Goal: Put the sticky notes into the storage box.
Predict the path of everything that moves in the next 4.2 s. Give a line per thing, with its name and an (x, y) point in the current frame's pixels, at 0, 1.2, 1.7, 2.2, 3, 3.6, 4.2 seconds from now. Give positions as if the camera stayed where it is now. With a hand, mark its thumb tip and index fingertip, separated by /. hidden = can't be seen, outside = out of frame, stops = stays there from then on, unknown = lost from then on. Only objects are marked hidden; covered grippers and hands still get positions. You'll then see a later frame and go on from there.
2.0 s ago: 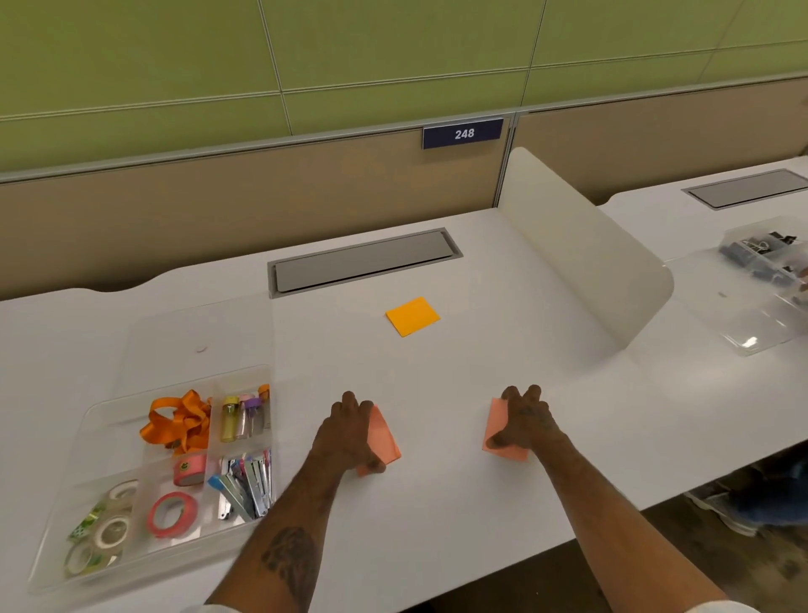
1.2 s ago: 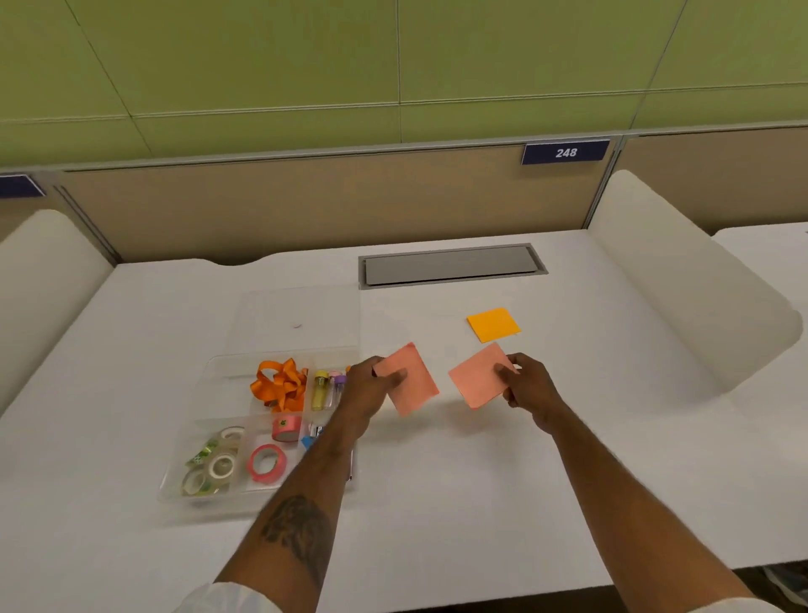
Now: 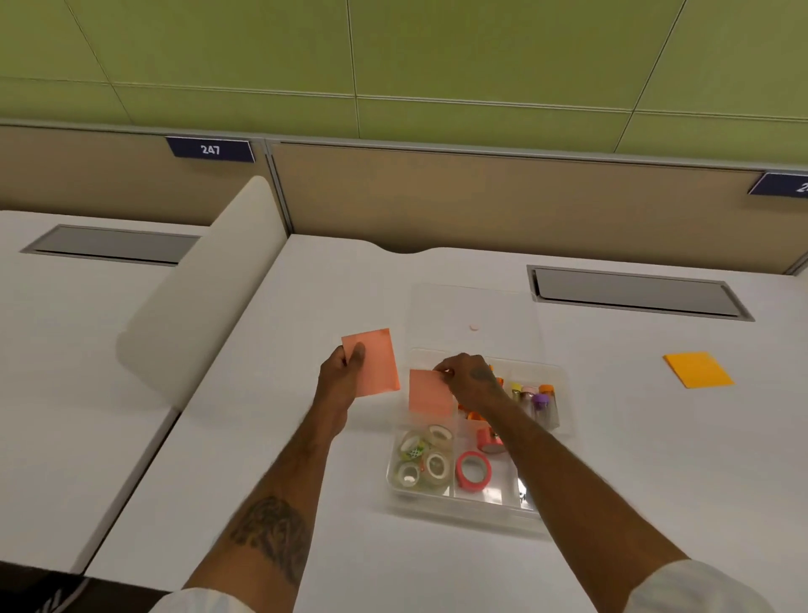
pink sticky note pad: (371, 361) (434, 384) (427, 395) (433, 395) stops
left hand: (360, 345)/(364, 346) (434, 410)/(402, 364) (435, 411)/(402, 363) (454, 386)/(429, 335) (692, 398)/(652, 349) (668, 407)/(635, 371) (667, 407)/(636, 370)
right hand: (446, 374)/(437, 371) (452, 361)/(450, 359) (438, 379)/(441, 364) (478, 371)/(495, 330) (715, 395)/(724, 369) (711, 384)/(702, 348) (713, 391)/(700, 355)

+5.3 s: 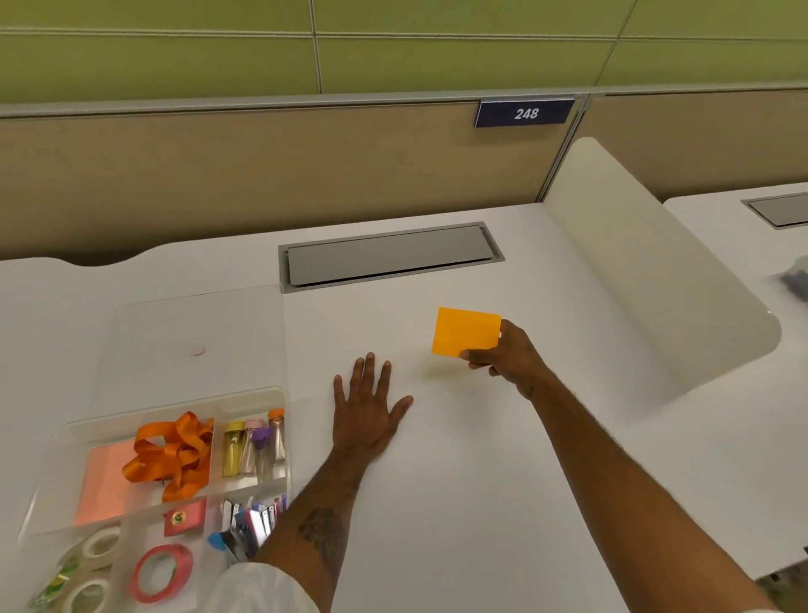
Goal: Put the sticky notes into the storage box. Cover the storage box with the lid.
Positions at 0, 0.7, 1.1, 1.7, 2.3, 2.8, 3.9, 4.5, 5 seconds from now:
orange sticky note pad: (466, 332) (242, 352) (117, 415) (100, 481) (110, 473) stops
clear plastic lid: (197, 349) (197, 349) (197, 349) (197, 349) (197, 349) (197, 349) (197, 350) (177, 322) (142, 327)
left hand: (407, 399)/(383, 362) (166, 457)/(138, 396) (61, 528)/(36, 463) (65, 528)/(30, 463) (35, 540)/(26, 460) (48, 461)/(22, 395) (101, 348)/(90, 359) (28, 315)/(60, 324) outside
right hand: (464, 351)/(475, 328) (259, 358)/(258, 360) (136, 398)/(130, 384) (99, 459)/(95, 445) (108, 439)/(128, 393) (130, 413)/(179, 343) (247, 332)/(274, 323) (256, 289)/(264, 308) (261, 302)/(257, 290)

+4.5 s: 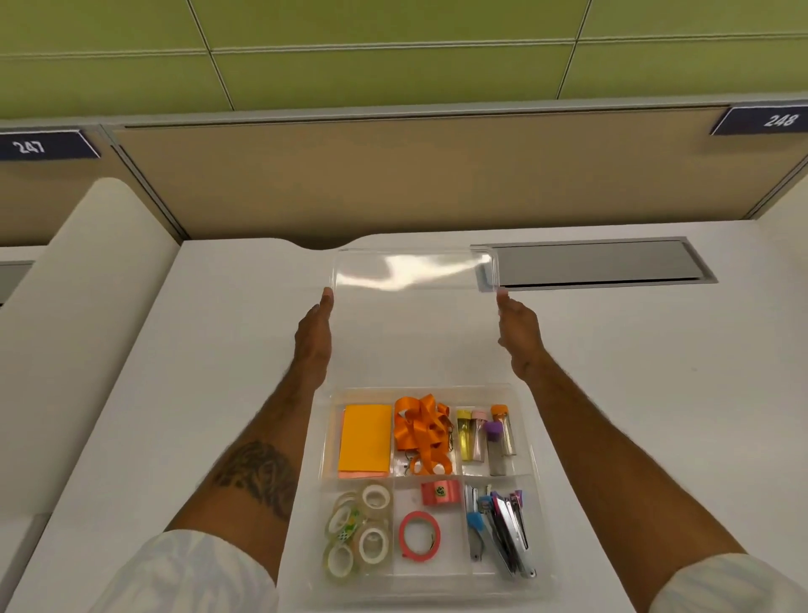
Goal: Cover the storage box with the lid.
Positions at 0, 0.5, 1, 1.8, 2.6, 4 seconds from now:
clear plastic lid: (415, 310) (426, 313) (432, 392) (425, 466) (425, 472) (425, 465)
left hand: (325, 291)/(326, 301) (281, 285)/(306, 286) (321, 403)/(322, 381) (318, 479)/(314, 454) (314, 483)/(319, 476) (324, 376)/(329, 410)
right hand: (503, 289)/(494, 307) (544, 305)/(536, 293) (526, 402)/(531, 385) (520, 471)/(533, 440) (532, 465)/(527, 447) (511, 367)/(497, 379)

